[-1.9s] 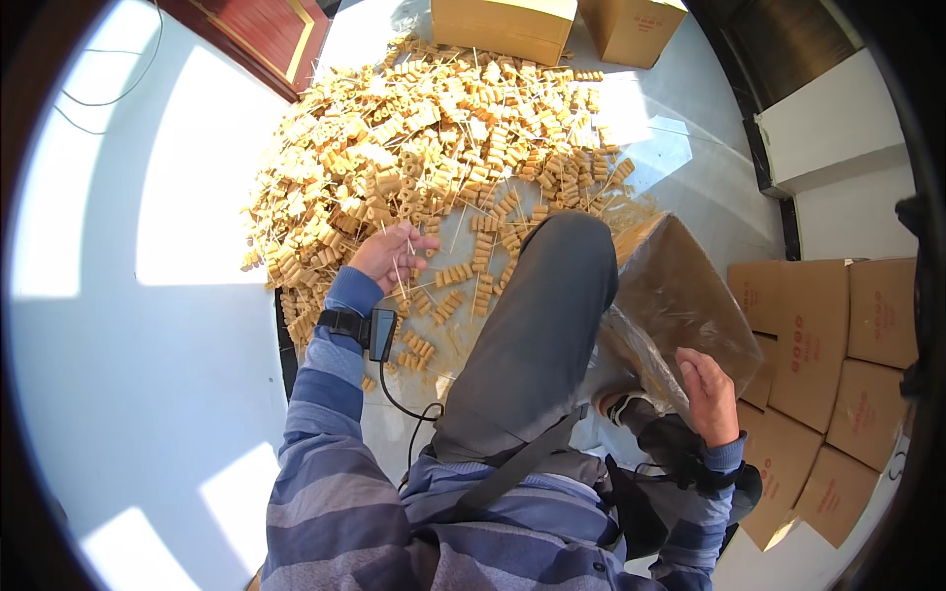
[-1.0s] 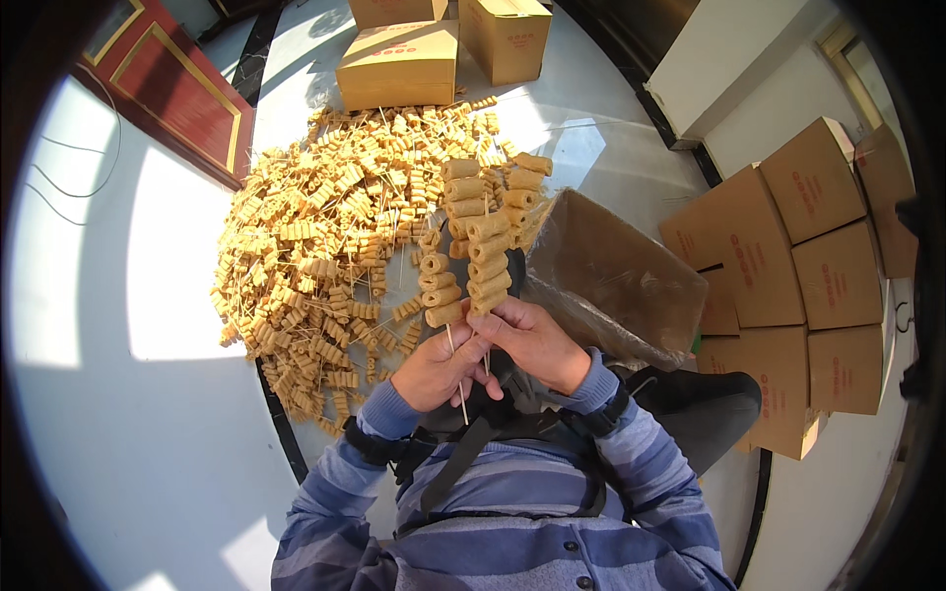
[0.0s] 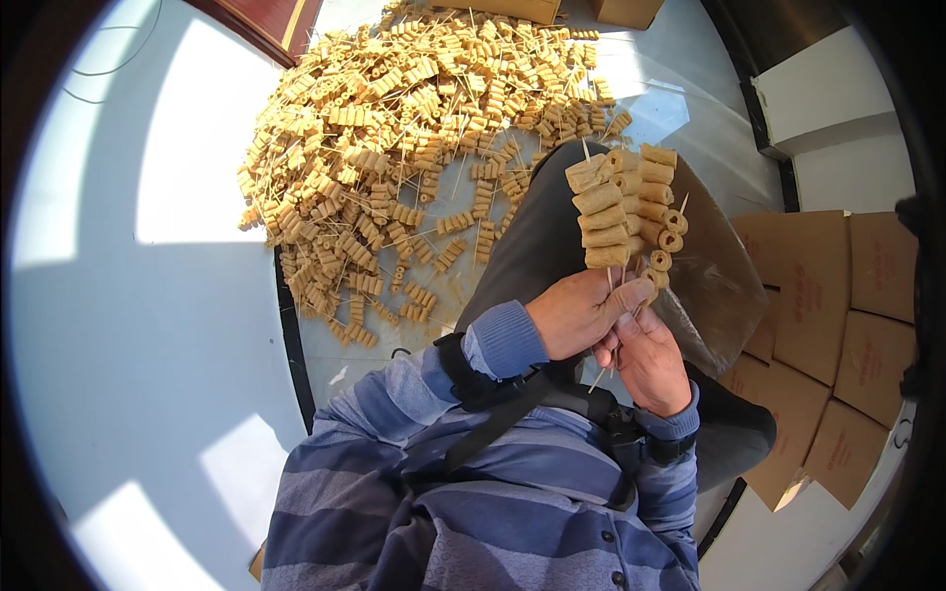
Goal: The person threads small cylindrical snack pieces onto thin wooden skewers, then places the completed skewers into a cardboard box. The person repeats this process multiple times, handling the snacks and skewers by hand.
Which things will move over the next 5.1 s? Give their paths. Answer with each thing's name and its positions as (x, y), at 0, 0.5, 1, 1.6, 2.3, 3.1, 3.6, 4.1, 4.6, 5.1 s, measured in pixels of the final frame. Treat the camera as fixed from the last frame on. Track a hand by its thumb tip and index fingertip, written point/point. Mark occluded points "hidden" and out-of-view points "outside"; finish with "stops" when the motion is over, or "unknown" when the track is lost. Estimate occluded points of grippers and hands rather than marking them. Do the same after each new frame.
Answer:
bunch of snack skewers: (627, 211) (694, 220) (663, 218) (702, 237) (653, 263) (634, 268) (618, 252) (606, 259) (629, 279) (623, 286)
left hand: (648, 286)/(638, 301) (450, 225)/(453, 211) (447, 218)/(441, 207) (631, 176)/(657, 178) (612, 239)/(646, 228) (581, 242)/(629, 223) (578, 236)/(623, 193) (572, 241)/(632, 214) (602, 278)/(647, 242) (605, 280)/(652, 249)
right hand: (627, 308)/(606, 321) (679, 291)/(660, 296) (660, 282)/(640, 289) (678, 327)/(648, 325) (662, 350)/(632, 342) (643, 365)/(622, 342) (652, 374)/(626, 353) (650, 373)/(611, 357) (657, 334)/(666, 336) (635, 345)/(648, 345)

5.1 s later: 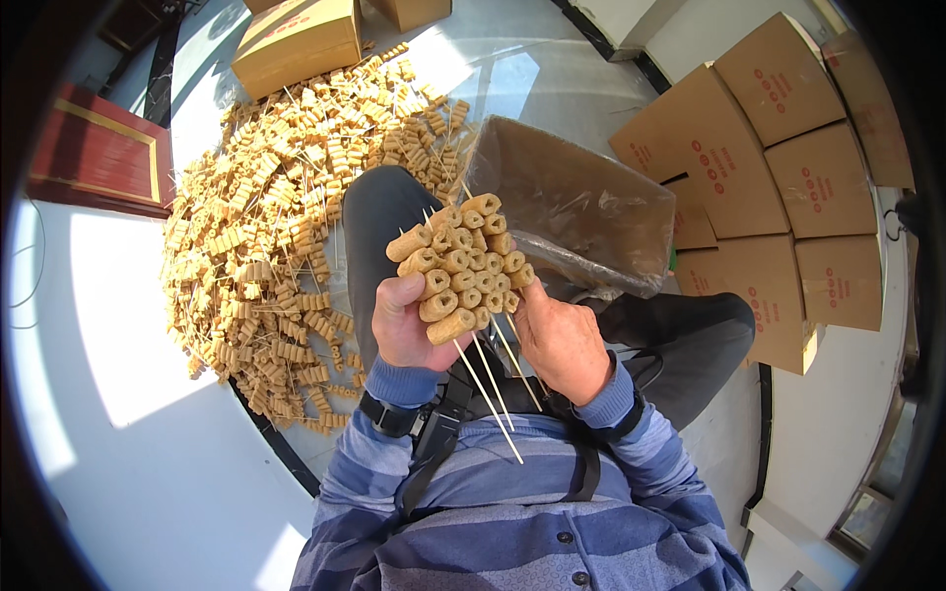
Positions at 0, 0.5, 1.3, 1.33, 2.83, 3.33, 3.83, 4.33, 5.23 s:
bunch of snack skewers: (461, 266) (450, 252) (472, 216) (472, 215) (517, 230) (490, 233) (495, 248) hidden hidden
left hand: (413, 276)/(471, 219) (429, 274)/(461, 201) (424, 203)/(483, 180) (428, 202)/(486, 179) (380, 196)/(388, 180) (386, 193)/(400, 179) (400, 193)/(406, 172) (307, 226)/(303, 211) (378, 352)/(369, 354)
right hand: (516, 308)/(531, 301) (525, 300)/(546, 204) (459, 270)/(496, 184) (462, 268)/(499, 182) (523, 249)/(528, 213) (491, 255)/(498, 222) (494, 259)/(486, 220) (516, 236)/(517, 214) (539, 223)/(532, 205)

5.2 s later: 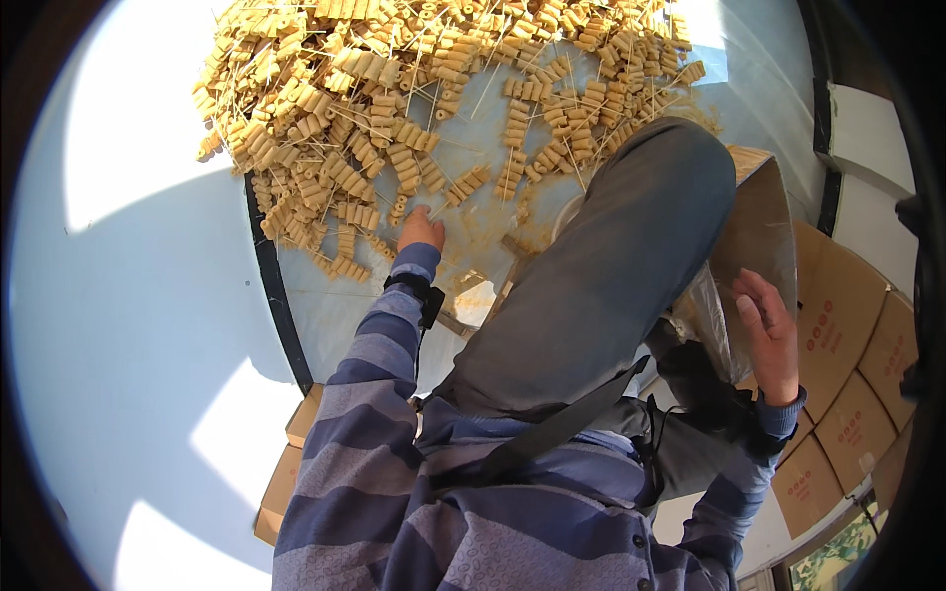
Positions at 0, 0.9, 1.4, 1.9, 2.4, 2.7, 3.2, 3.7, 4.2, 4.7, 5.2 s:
bunch of snack skewers: hidden (376, 97) (358, 79) (337, 97) (329, 98) (531, 49) (695, 68) (683, 61) (717, 65) (777, 152) (780, 252)
left hand: (441, 222)/(428, 217) (377, 135)/(374, 136) (347, 98)/(353, 111) (366, 105)/(371, 120) (425, 153)/(453, 153) (606, 183)/(615, 179) (446, 84)/(399, 76) (446, 80)/(441, 97) (501, 103)/(510, 147) (680, 305)/(679, 297) (688, 355)/(720, 324)
right hand: (745, 303)/(746, 274) (725, 312)/(728, 286) (717, 319)/(721, 294) (712, 317)/(716, 294) (650, 289)/(641, 235) (596, 246)/(584, 256) (703, 215)/(666, 230) (688, 202)/(653, 216) (665, 210)/(617, 209) (695, 285)/(659, 266) (712, 345)/(682, 322)

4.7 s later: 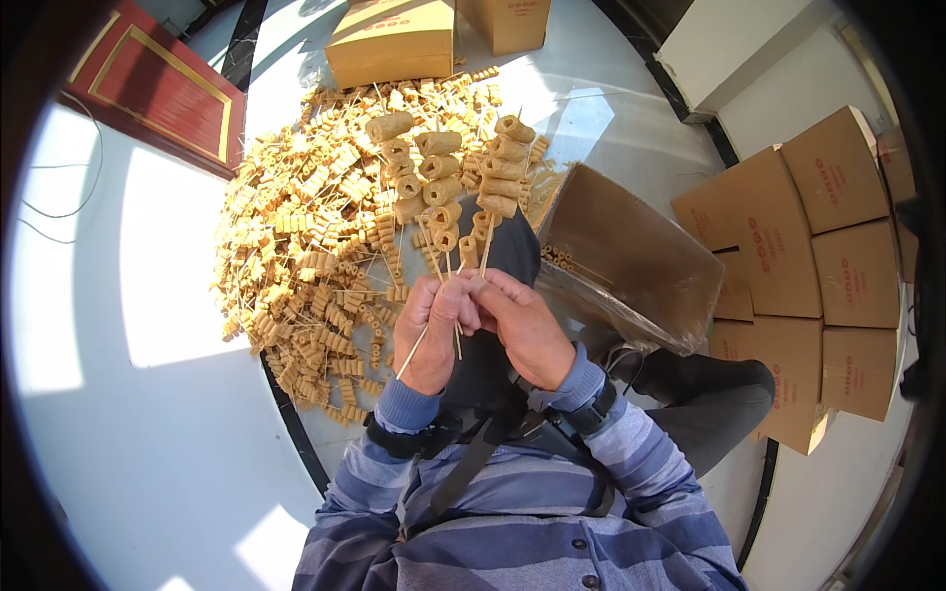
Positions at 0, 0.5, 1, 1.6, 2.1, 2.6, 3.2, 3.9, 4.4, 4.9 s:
bunch of snack skewers: (461, 177) (517, 219) (554, 258) (562, 221) (547, 220) (541, 233) (525, 243) (530, 246) (519, 261) (510, 271)
left hand: (446, 288)/(469, 290) (521, 325)/(527, 291) (538, 346)/(554, 325) (517, 300)/(527, 298) (541, 308)/(547, 298) (437, 211)/(483, 202) (461, 237)/(493, 214) (463, 257)/(493, 227) (469, 275)/(506, 246) (460, 272)/(503, 256)
right hand: (478, 279)/(454, 283) (525, 307)/(488, 304) (543, 299)/(519, 307) (582, 304)/(562, 315) (572, 313)/(553, 327) (563, 331)/(546, 342) (552, 338)/(536, 348) (568, 320)/(547, 326) (555, 335)/(536, 343) (561, 331)/(544, 333)

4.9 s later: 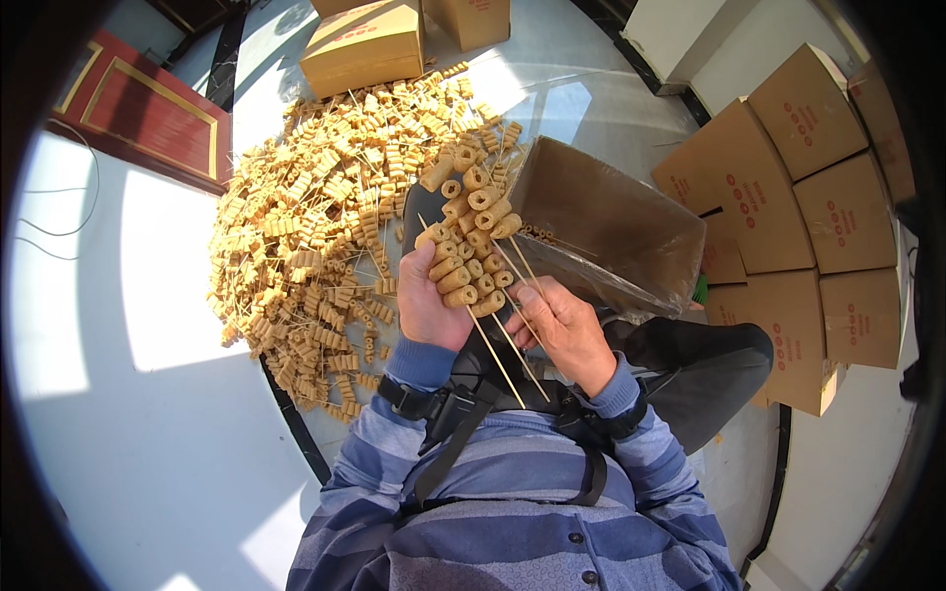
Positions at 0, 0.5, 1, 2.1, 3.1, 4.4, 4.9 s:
bunch of snack skewers: (470, 236) (435, 230) (450, 234) (455, 266) (453, 278) (448, 245) (468, 214)
left hand: (421, 240)/(464, 224) (358, 229)/(404, 197) (372, 228)/(418, 193) (394, 252)/(450, 224) (398, 254)/(459, 234) (388, 227)/(447, 183) (432, 216)/(452, 159)
right hand: (526, 290)/(513, 296) (538, 294)/(519, 308) (540, 304)/(520, 335) (539, 322)/(512, 339) (522, 258)/(503, 250) (521, 291)/(550, 218) (458, 276)/(512, 180)

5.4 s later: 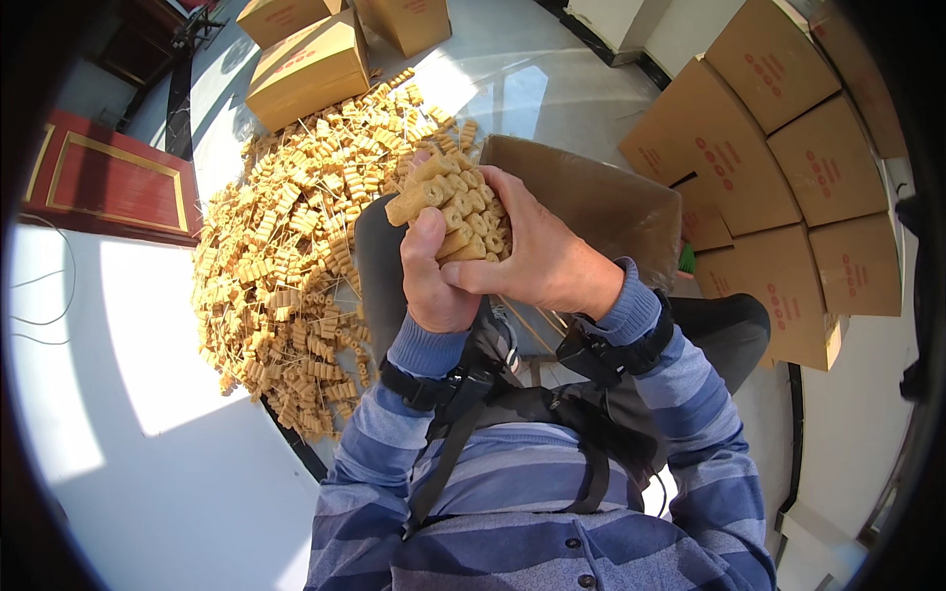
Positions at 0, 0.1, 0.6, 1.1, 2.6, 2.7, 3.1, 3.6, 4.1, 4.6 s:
bunch of snack skewers: (451, 210) (461, 203) (526, 148) (533, 194) (518, 201) (517, 201) (515, 201) (520, 203) stops
left hand: (409, 212)/(442, 160) (419, 205)/(452, 156) (478, 158)/(495, 129) (481, 223)/(456, 192) (478, 240)/(477, 219) (478, 241)/(477, 220) (480, 235)/(477, 215) (477, 231)/(473, 219) (477, 234)/(474, 220) (478, 226)/(475, 213)
right hand: (454, 272)/(481, 172) (465, 268)/(490, 174) (523, 208)/(551, 142) (541, 241)/(561, 201) (529, 236)/(532, 205) (528, 237)/(530, 204) (526, 242)/(528, 202) (544, 241)/(543, 234) (565, 238)/(566, 242) (580, 244)/(583, 248)

